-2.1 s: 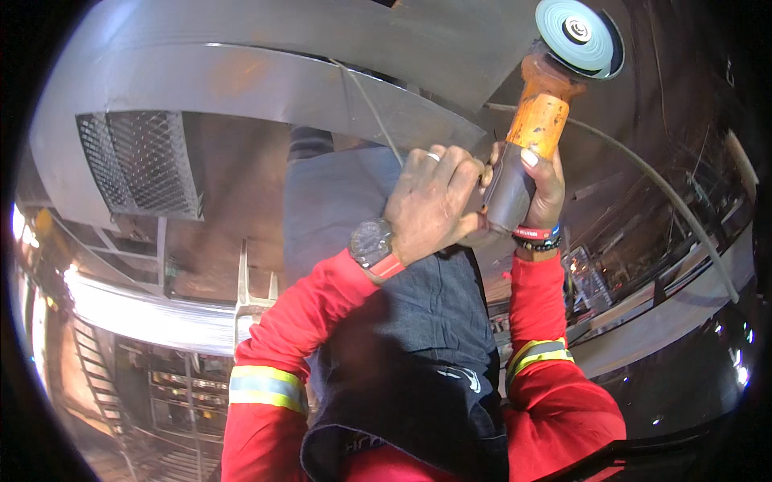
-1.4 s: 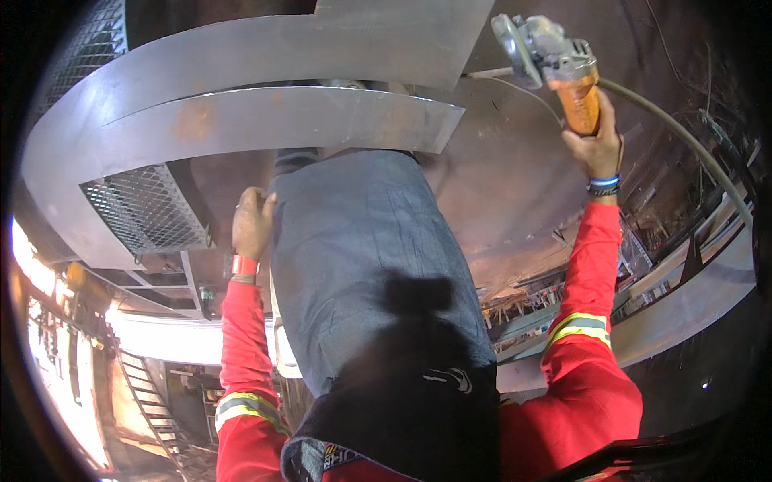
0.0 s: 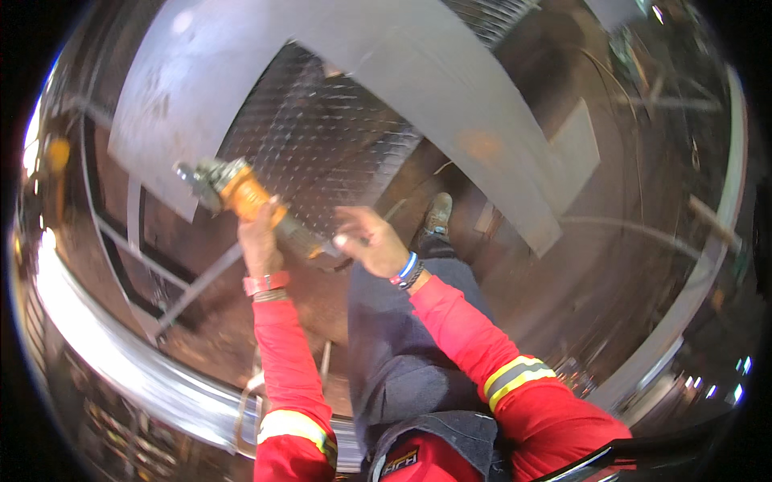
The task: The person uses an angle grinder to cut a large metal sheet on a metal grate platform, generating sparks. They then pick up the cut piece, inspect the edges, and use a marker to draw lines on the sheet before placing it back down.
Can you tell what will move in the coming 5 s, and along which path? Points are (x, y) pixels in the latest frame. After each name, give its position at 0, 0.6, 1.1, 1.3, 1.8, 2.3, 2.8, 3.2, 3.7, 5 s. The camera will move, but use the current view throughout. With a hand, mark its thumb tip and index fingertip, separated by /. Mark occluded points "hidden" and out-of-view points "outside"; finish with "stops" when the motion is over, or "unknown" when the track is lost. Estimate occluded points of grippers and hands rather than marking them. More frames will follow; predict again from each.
orange angle grinder: (245, 195) (251, 183) (254, 183) (255, 188) (252, 186) (254, 190) (254, 190) (254, 190) (254, 190) (261, 188)
large L-shaped metal sheet: (296, 18) (284, 24) (284, 19) (284, 13) outside outside outside outside outside (230, 28)
metal-handled hammer: hidden hidden hidden outside outside outside outside outside (422, 104) hidden
left hand: (269, 200)/(261, 199) (266, 193)/(247, 210) (270, 200)/(244, 217) (271, 199)/(249, 218) (277, 197)/(255, 211) (256, 219)/(256, 222) (183, 227)/(192, 238) (171, 202)/(182, 206) (157, 192)/(174, 191) (143, 215)/(153, 232)
right hand: (338, 240)/(339, 211) (502, 206)/(477, 208) (516, 205)/(498, 203) (547, 181)/(525, 184) (535, 134)/(521, 134) (547, 76)/(550, 87) outside outside (457, 153)/(465, 160) (265, 217)/(288, 193)

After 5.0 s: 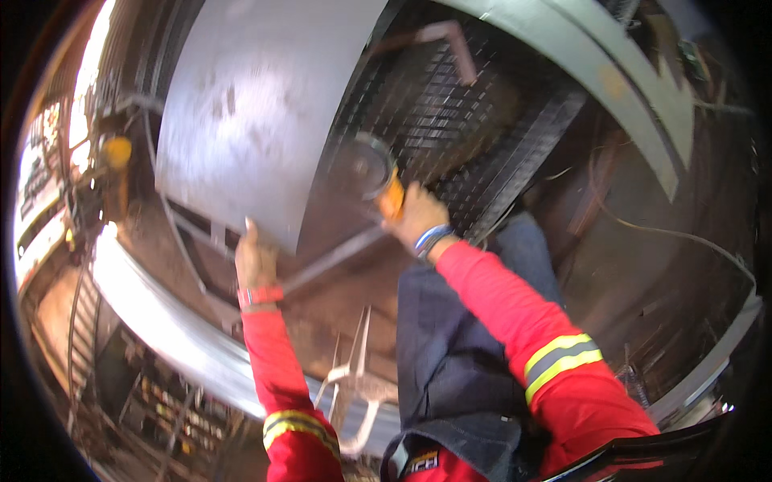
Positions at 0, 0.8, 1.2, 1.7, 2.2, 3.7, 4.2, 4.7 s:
orange angle grinder: (388, 193) (471, 184) (511, 223) (529, 134) (500, 58) hidden (497, 60) (496, 50)
large L-shaped metal sheet: (332, 18) outside outside outside outside outside stops
left hand: (244, 218)/(257, 236) (487, 233)/(464, 187) (460, 334)/(475, 235) (402, 204)/(417, 124) outside unknown
right hand: (388, 221)/(412, 197) (464, 234)/(495, 188) (465, 254)/(497, 225) (474, 170)/(513, 161) (470, 116)/(542, 94) unknown

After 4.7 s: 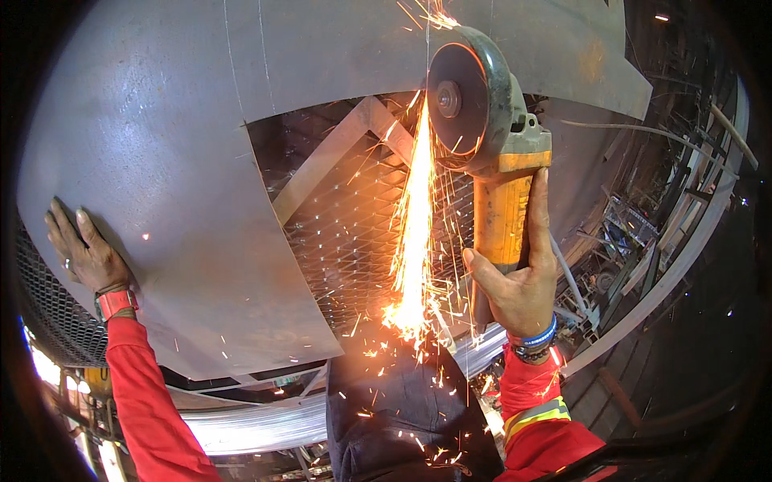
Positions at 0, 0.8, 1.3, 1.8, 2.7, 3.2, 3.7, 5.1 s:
orange angle grinder: (502, 187) (511, 160) (514, 144) (520, 122) (519, 72) (517, 103) (509, 175) (500, 148)
right hand: (476, 257)/(538, 170) (482, 233)/(545, 146) (486, 214)/(558, 126) (491, 196)/(560, 105) (496, 148)/(562, 60) (488, 179)/(557, 89) (485, 241)/(550, 156) (475, 218)/(544, 131)

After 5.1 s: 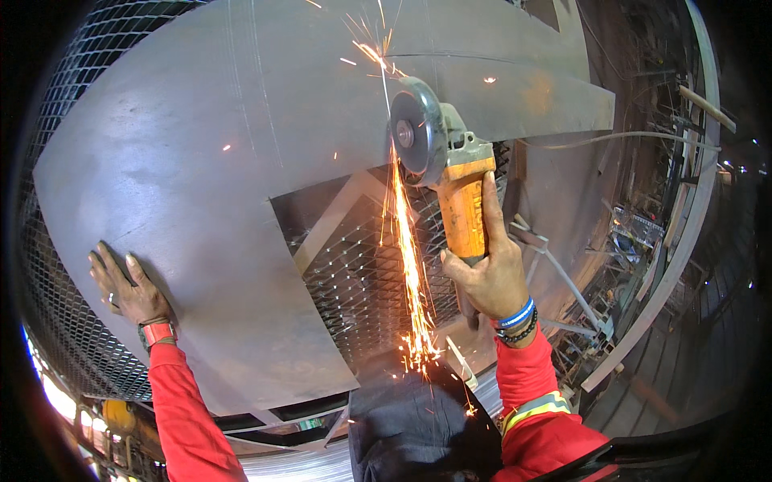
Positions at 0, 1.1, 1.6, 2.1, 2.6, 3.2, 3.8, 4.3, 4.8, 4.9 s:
orange angle grinder: (461, 193) (469, 207) (474, 184) (465, 133) (468, 178) (469, 188) (465, 131) (472, 198) (472, 216) (472, 218)
right hand: (450, 251)/(495, 172) (461, 263)/(501, 184) (468, 245)/(506, 166) (457, 197)/(502, 110) (463, 239)/(503, 155) (462, 247)/(503, 166) (458, 197)/(502, 109) (464, 255)/(504, 174) (466, 274)/(502, 194) (465, 273)/(502, 195)

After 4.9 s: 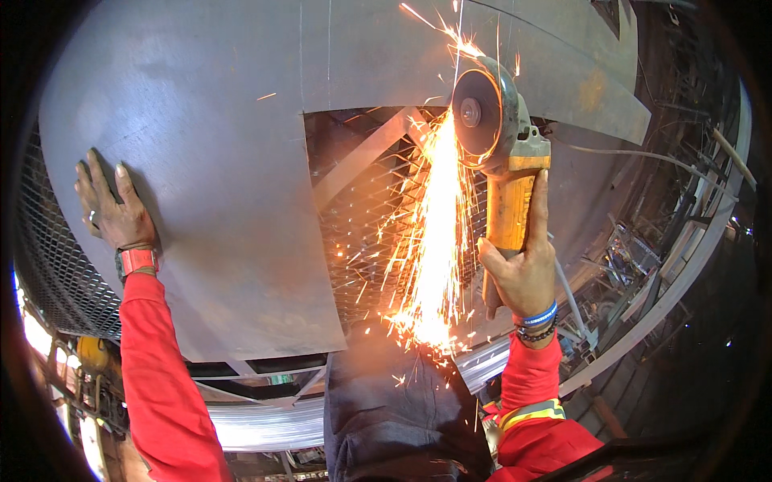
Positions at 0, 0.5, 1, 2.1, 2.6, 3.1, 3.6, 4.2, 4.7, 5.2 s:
orange angle grinder: (511, 186) (508, 186) (503, 185) (517, 139) (511, 146) (504, 153) (523, 102) (517, 145) (506, 178) (501, 183)
right hand: (493, 243)/(546, 170) (486, 240)/(544, 171) (483, 239)/(541, 173) (493, 199)/(557, 127) unknown

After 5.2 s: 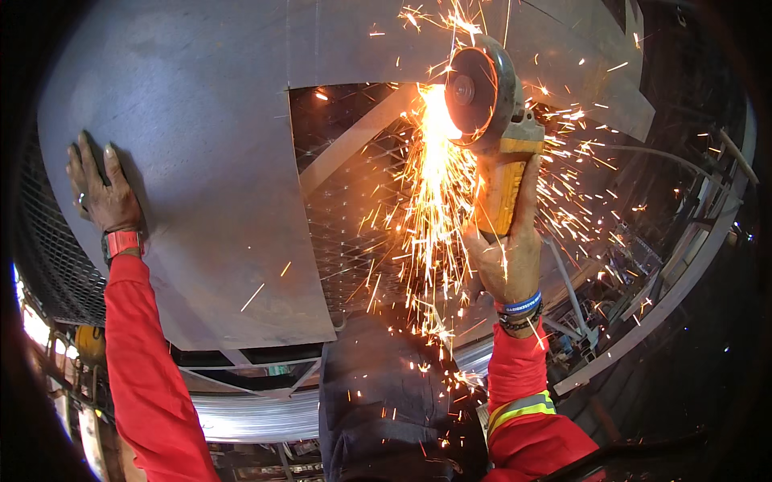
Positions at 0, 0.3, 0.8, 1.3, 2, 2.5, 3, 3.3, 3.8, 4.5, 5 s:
orange angle grinder: (503, 169) (500, 159) (496, 162) (490, 170) (492, 163) (493, 158) (496, 151) (497, 147) (488, 149) (498, 139) (500, 121)
right hand: (480, 224)/(542, 156) (478, 216)/(544, 146) (469, 216)/(536, 151) (465, 225)/(528, 160) (464, 218)/(534, 152) (466, 213)/(534, 146) (469, 207)/(538, 141) (463, 205)/(534, 138) (461, 204)/(532, 138) (469, 198)/(536, 129) (471, 180)/(548, 110)

